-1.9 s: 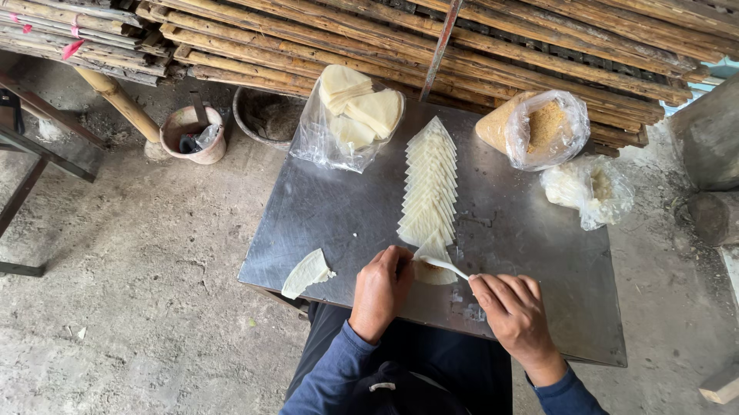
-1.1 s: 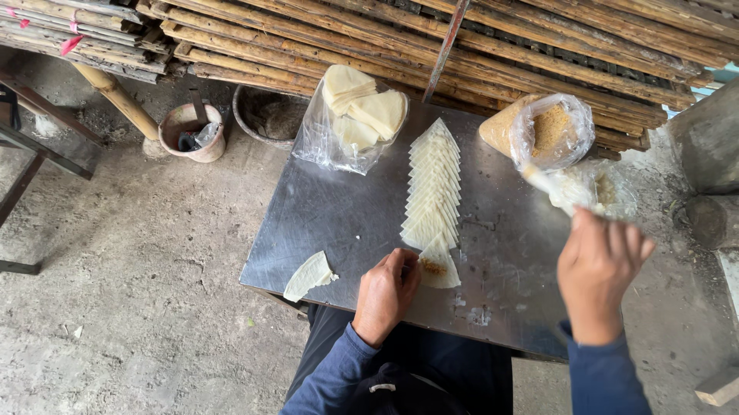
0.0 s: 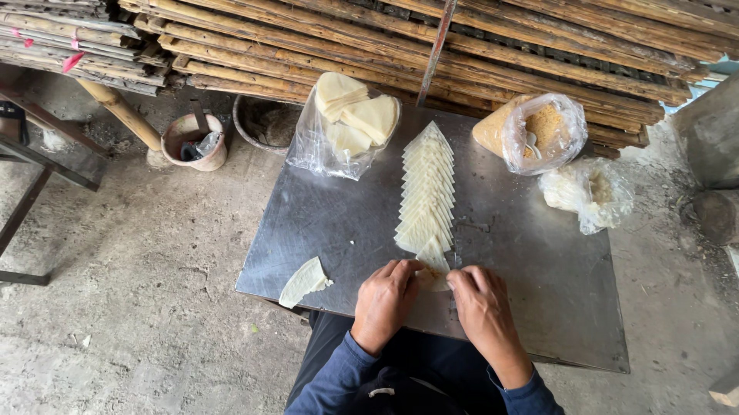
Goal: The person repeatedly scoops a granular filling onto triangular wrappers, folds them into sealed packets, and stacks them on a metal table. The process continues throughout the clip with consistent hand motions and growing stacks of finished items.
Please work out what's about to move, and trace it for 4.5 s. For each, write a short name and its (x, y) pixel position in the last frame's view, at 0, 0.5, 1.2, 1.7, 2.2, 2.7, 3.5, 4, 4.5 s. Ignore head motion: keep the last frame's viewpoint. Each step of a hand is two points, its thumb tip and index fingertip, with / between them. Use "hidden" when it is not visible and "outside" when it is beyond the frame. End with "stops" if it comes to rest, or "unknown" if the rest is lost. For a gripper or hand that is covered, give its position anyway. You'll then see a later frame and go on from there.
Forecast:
left hand: (415, 278)/(418, 266) (421, 280)/(423, 269) (420, 281)/(422, 270) (420, 280)/(422, 268) (423, 284)/(425, 267) (424, 287)/(426, 268) (423, 288)/(420, 278) (422, 297)/(422, 284) (421, 285)/(414, 281)
right hand: (451, 284)/(450, 276) (453, 287)/(453, 276) (449, 282)/(447, 267) (436, 283)/(434, 270) (439, 282)/(437, 272) (437, 281)/(434, 270) (439, 291)/(443, 280) (436, 300)/(433, 288) (430, 294)/(434, 283)

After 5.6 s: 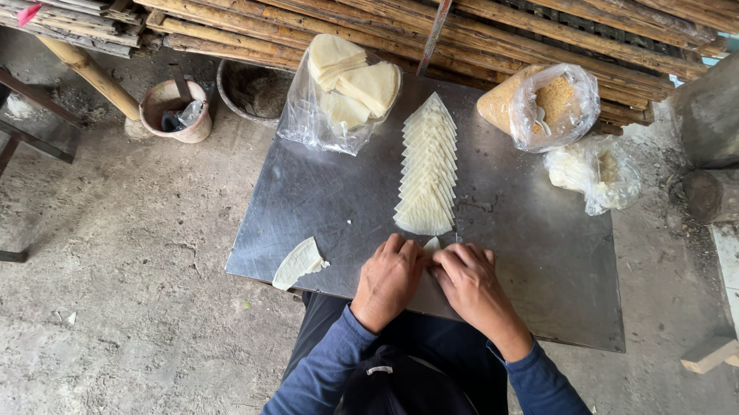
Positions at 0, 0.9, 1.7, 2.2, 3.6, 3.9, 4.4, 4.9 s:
pale triangular wrapper: (424, 216) (424, 216) (424, 216) (424, 216) (424, 216) (424, 207) (436, 211) (505, 199)
left hand: (423, 259)/(416, 255) (424, 254)/(417, 249) (421, 254)/(426, 235) (423, 250)/(427, 234) (406, 224)/(397, 224) (403, 222)/(399, 217) (402, 229)/(402, 216) (409, 229)/(404, 214)
right hand: (436, 271)/(435, 259) (440, 261)/(438, 244) (429, 268)/(441, 231) (437, 258)/(440, 245) (415, 240)/(420, 222) (420, 227)/(417, 215) (445, 207)/(442, 201) (517, 186)/(515, 179)

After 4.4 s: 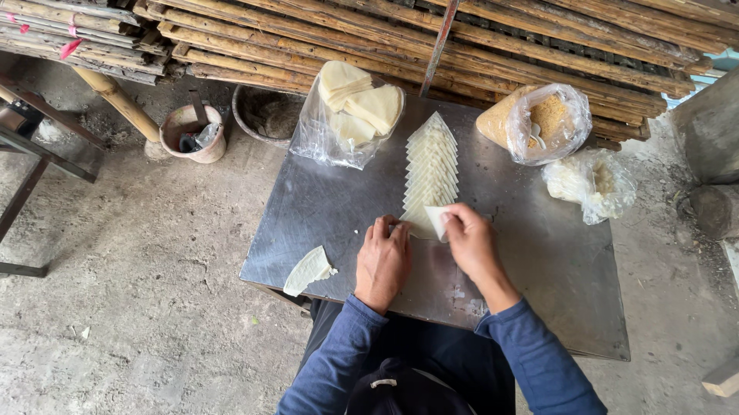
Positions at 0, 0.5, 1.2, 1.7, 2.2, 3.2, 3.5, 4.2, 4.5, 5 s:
white plastic spoon: (536, 134) (536, 134) (536, 134) (536, 134) (546, 128) (549, 139) (565, 142) (456, 251) (454, 254) (445, 252)
pale triangular wrapper: (438, 219) (501, 207) (435, 239) (435, 252) stops
left hand: (405, 236)/(406, 224) (412, 235)/(407, 221) (422, 248)/(414, 240) (416, 255)/(414, 249) (423, 256)/(414, 251) (419, 256)/(414, 249) (416, 256)/(414, 248) stops
right hand: (446, 216)/(444, 212) (513, 196)/(511, 190) (430, 265)/(433, 250) (546, 141)/(553, 142) (564, 142)/(569, 135) (575, 147)/(567, 146) (591, 157)/(581, 151) (488, 270)/(474, 260) (484, 270)/(476, 256) (479, 273)/(472, 256)

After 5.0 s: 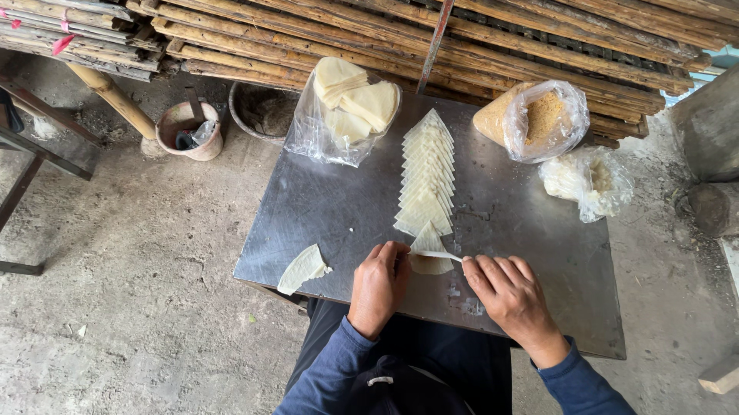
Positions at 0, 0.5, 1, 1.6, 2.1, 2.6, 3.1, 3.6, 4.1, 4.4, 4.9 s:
white plastic spoon: (439, 255) (438, 257) (458, 238) (541, 131) stops
left hand: (405, 259)/(404, 249) (404, 258)/(405, 250) (404, 257)/(403, 247) (409, 258)/(408, 249) (415, 263)/(415, 251) (421, 265)/(419, 252) (419, 269)/(421, 256) (421, 275)/(425, 260) (420, 269)/(422, 254) (423, 277)/(424, 258) (410, 275)/(421, 257)
right hand: (474, 276)/(467, 258) (472, 280)/(464, 261) (492, 262)/(493, 248) (556, 160)/(565, 133) (455, 271)/(453, 260) (454, 266)/(446, 252) (438, 266)/(436, 250) (437, 276)/(433, 259) (436, 269)/(434, 255) (438, 265)/(433, 253) (439, 273)/(437, 261)

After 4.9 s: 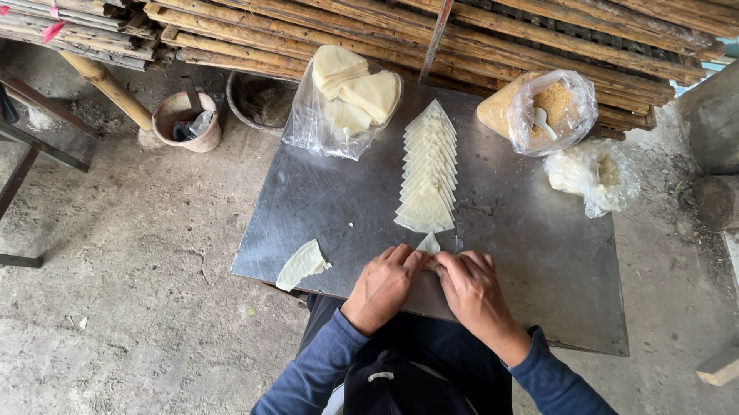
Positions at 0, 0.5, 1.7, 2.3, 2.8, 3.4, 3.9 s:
left hand: (410, 272)/(421, 254) (423, 255)/(418, 248) (424, 254)/(419, 248) (422, 250)/(416, 242) (419, 246)/(416, 242) (420, 242)/(416, 238) (423, 242)/(415, 235)
right hand: (439, 270)/(437, 257) (440, 265)/(434, 257) (428, 268)/(431, 251) (428, 261)/(429, 251) (431, 260)/(432, 241) (436, 253)/(435, 243) (436, 247)/(434, 236)

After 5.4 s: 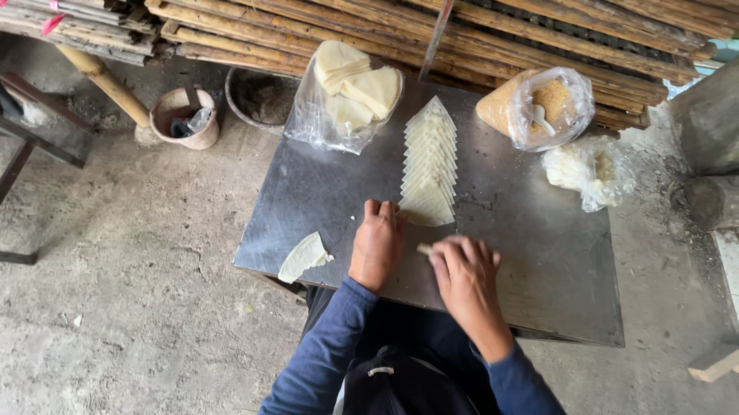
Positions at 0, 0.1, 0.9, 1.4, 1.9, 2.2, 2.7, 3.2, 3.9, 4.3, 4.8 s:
pale triangular wrapper: (427, 249) (415, 291) hidden hidden hidden hidden hidden hidden hidden hidden hidden
pale triangular wrapper: (426, 205) (426, 205) (426, 205) (429, 198) (444, 199) (491, 192) (434, 232) (430, 245) stops
left hand: (402, 216)/(395, 209) (402, 216)/(392, 210) (398, 210)/(390, 212) (406, 212)/(401, 206) (412, 215)/(411, 206) (414, 217)/(412, 208) (407, 224)/(405, 222) (410, 243)/(401, 235) stops
right hand: (432, 257)/(436, 252) (426, 298)/(430, 291) (416, 357)/(409, 336) (414, 233)/(418, 210) (457, 194)/(455, 192) (504, 177)/(503, 172) (420, 260)/(415, 241) (533, 169)/(539, 161) (543, 115)/(549, 116) (538, 137)/(547, 133) (545, 122)/(551, 119)

